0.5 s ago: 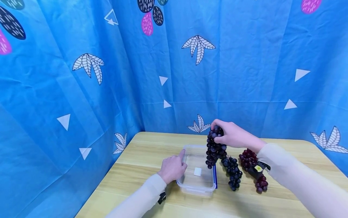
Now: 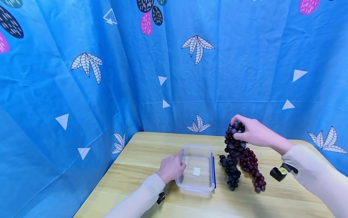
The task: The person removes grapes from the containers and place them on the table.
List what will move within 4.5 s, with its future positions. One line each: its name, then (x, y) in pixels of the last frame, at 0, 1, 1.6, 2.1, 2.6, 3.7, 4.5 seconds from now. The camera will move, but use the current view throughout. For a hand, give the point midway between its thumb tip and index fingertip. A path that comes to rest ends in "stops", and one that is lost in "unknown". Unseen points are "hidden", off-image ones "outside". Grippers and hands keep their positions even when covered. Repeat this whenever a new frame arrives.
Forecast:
large dark purple grape bunch: (235, 143) (278, 160) (292, 171) (307, 180) (304, 180) (280, 168) (276, 165)
right hand: (231, 131) (269, 149) (284, 161) (299, 169) (294, 168) (272, 154) (264, 148)

